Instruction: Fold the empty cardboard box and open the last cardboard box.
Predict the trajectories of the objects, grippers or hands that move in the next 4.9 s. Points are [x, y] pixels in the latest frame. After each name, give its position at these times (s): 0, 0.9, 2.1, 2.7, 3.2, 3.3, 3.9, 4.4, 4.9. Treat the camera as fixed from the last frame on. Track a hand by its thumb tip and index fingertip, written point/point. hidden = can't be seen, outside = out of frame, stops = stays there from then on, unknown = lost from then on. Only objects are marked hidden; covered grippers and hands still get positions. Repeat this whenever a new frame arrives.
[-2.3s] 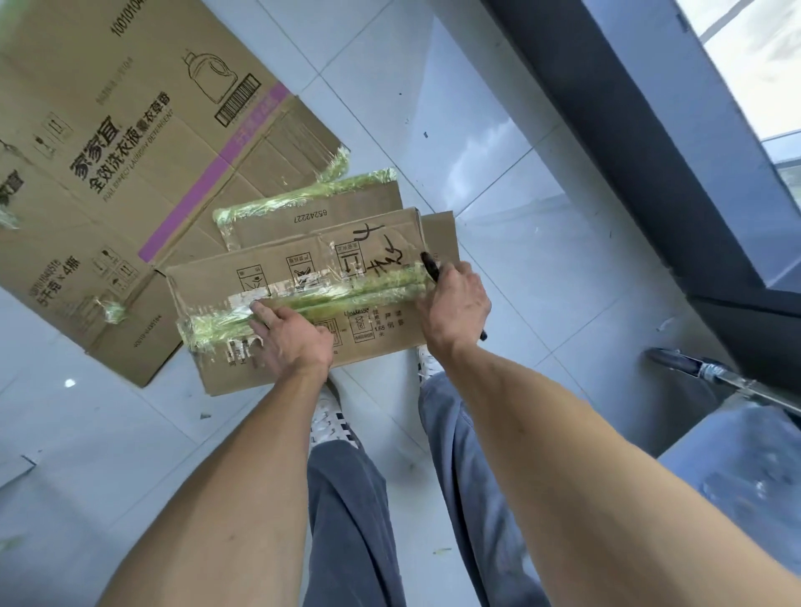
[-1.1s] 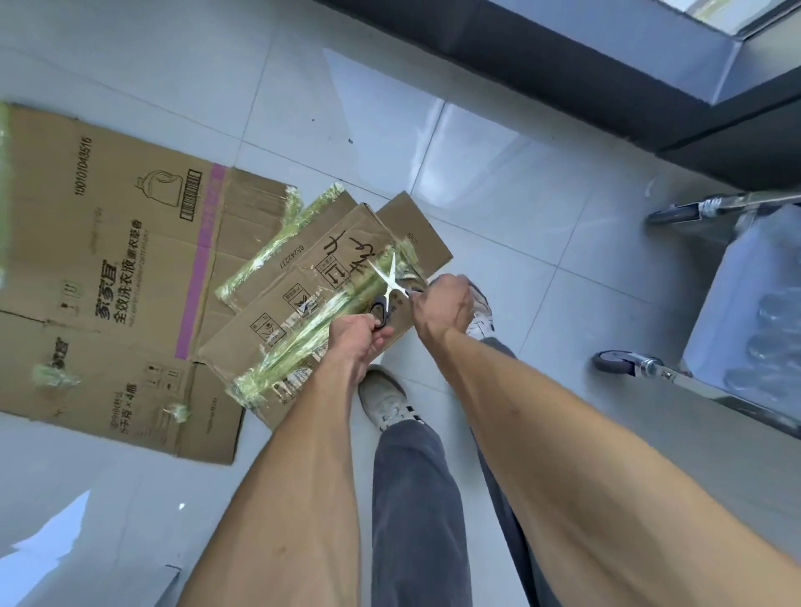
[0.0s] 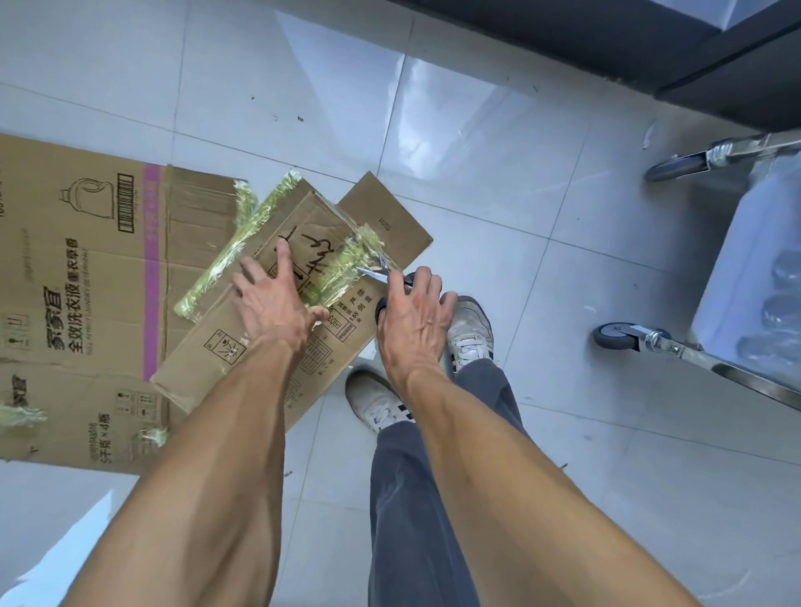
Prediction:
small CLEAR cardboard box with yellow tape: [294, 300] [282, 309] [297, 313] [297, 326] stops
black-handled scissors: [388, 280] [393, 306] [408, 316] [418, 305] [413, 299] [424, 291] [400, 281] [394, 287] [442, 308]
left hand: [332, 314]/[280, 243] [325, 297]/[283, 248] [318, 314]/[285, 270] [351, 322]/[334, 321] [389, 319]/[333, 302] [386, 310]/[338, 306] [359, 305]/[334, 328] [354, 312]/[332, 335] [318, 337]/[281, 302]
right hand: [405, 307]/[397, 281] [409, 339]/[403, 317] [419, 347]/[421, 326] [428, 336]/[431, 312] [418, 322]/[425, 302] [439, 316]/[437, 294] [435, 305]/[411, 285] [438, 313]/[412, 291] [437, 327]/[455, 312]

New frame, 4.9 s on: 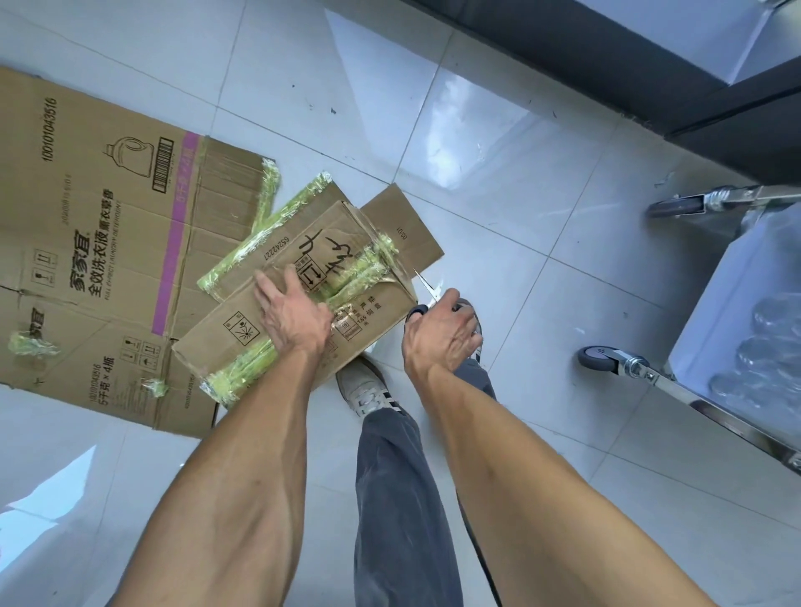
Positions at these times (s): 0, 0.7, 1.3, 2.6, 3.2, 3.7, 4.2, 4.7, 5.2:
small CLEAR cardboard box with yellow tape: [303, 290] [296, 281] [210, 320] [195, 280] [197, 285] [196, 295] [198, 316] [201, 318] [204, 324]
black-handled scissors: [434, 298] [392, 303] [299, 315] [223, 206] [197, 194] [199, 209] [209, 229] [231, 245] hidden
left hand: [318, 308]/[290, 270] [288, 287]/[243, 303] [232, 351]/[240, 361] [204, 277]/[159, 234] [214, 279]/[164, 241] [214, 294]/[167, 254] [237, 307]/[172, 285] [228, 336]/[171, 297] [220, 342]/[186, 314]
right hand: [427, 314]/[446, 303] [382, 319]/[407, 303] [312, 331]/[327, 310] [270, 237]/[260, 216] [241, 229]/[244, 209] [250, 224]/[249, 228] [264, 247]/[246, 224] [280, 274]/[267, 251] [270, 275]/[269, 273]

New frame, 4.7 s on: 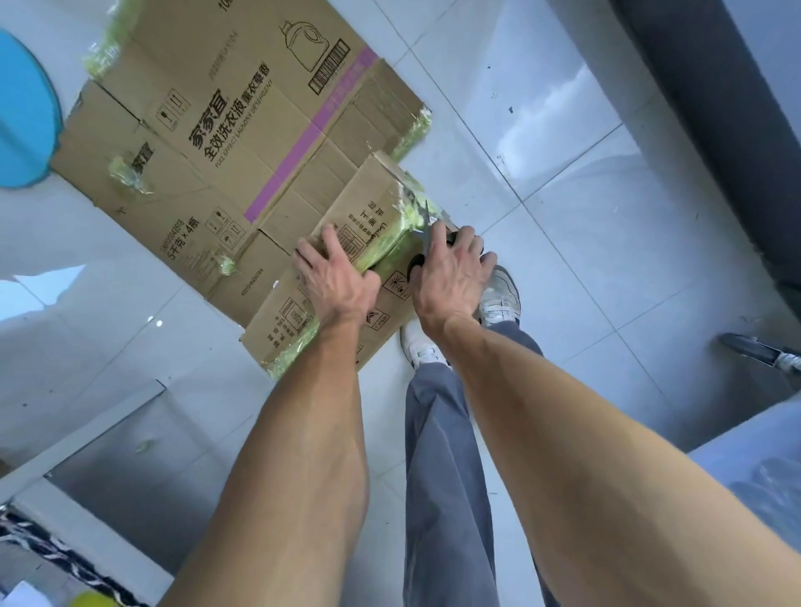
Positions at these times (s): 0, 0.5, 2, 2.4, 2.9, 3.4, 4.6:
small CLEAR cardboard box with yellow tape: [350, 263] [356, 273] [412, 219] [412, 219] [412, 219] [412, 219] [300, 273]
black-handled scissors: [428, 228] hidden [620, 214] [714, 154] outside stops
left hand: [360, 286]/[328, 230] [349, 287]/[332, 249] [622, 191]/[626, 191] [717, 124]/[730, 138] outside/[788, 80] [677, 129]/[677, 99] [275, 360]/[252, 346]
right hand: [438, 262]/[436, 237] [434, 262]/[429, 256] [661, 250]/[641, 236] [709, 257]/[702, 250] [796, 248]/outside [740, 213]/[742, 191] [312, 322]/[300, 303]

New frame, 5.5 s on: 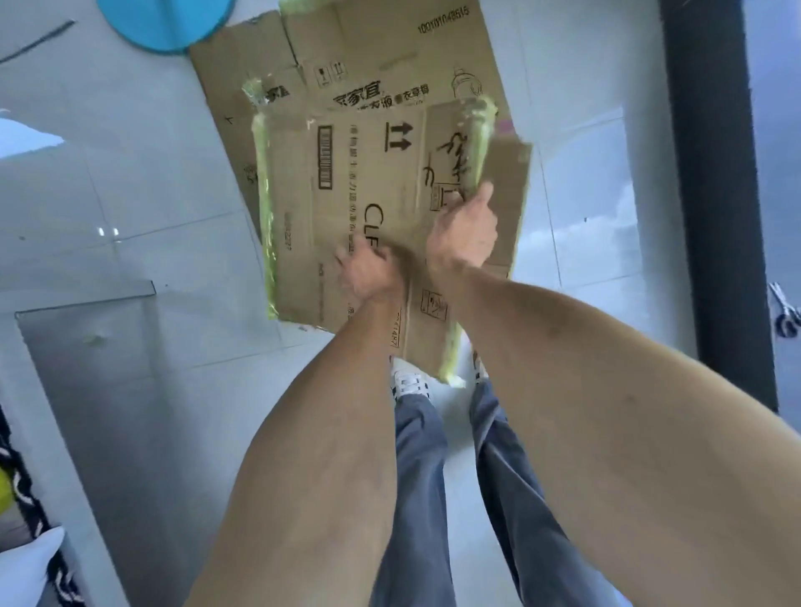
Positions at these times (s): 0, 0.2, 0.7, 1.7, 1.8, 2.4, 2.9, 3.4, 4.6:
small CLEAR cardboard box with yellow tape: [382, 219] [443, 246] [446, 244] [431, 250] [422, 253] [402, 266] [402, 264] [392, 228] [349, 132]
left hand: [376, 251]/[361, 242] [428, 293]/[419, 276] [425, 306]/[414, 293] [398, 291]/[382, 280] [389, 298]/[374, 288] [361, 326]/[318, 342] [363, 325]/[320, 331] [326, 276]/[286, 277] [284, 156]/[249, 172]
right hand: [461, 199]/[468, 198] [520, 275]/[534, 270] [492, 271]/[494, 256] [472, 280]/[472, 274] [476, 275]/[477, 275] [452, 270]/[479, 230] [458, 243]/[505, 217] [467, 205]/[512, 189] [436, 112]/[479, 102]

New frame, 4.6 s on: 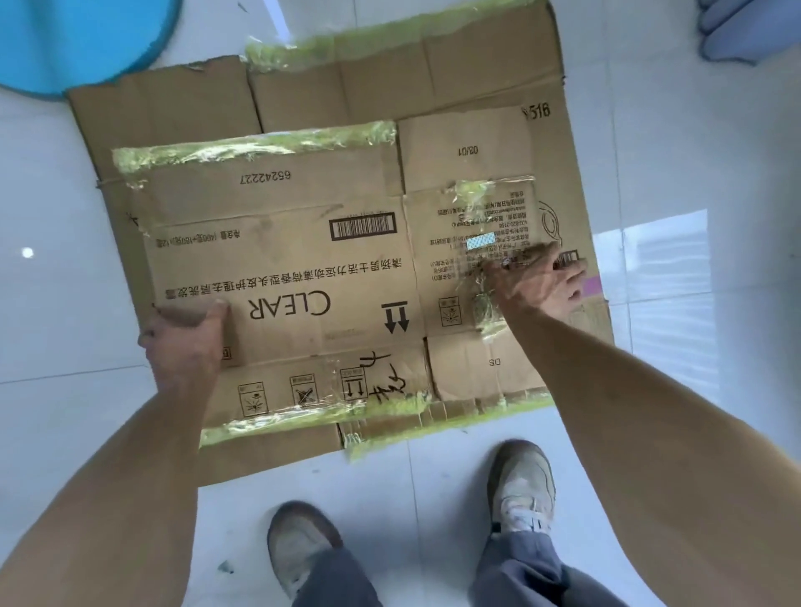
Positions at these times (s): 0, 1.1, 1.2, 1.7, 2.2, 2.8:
small CLEAR cardboard box with yellow tape: [344, 269] [386, 257] [404, 249] [492, 32] outside outside
large flattened cardboard box with purple stripe: [338, 225] [392, 196] [419, 193] outside outside outside
left hand: [224, 300]/[158, 317] [197, 279]/[121, 300] [195, 249]/[101, 272] outside outside [481, 77]/[419, 5]
right hand: [490, 259]/[557, 251] [612, 223]/[673, 236] [652, 213]/[712, 230] outside outside [537, 77]/outside

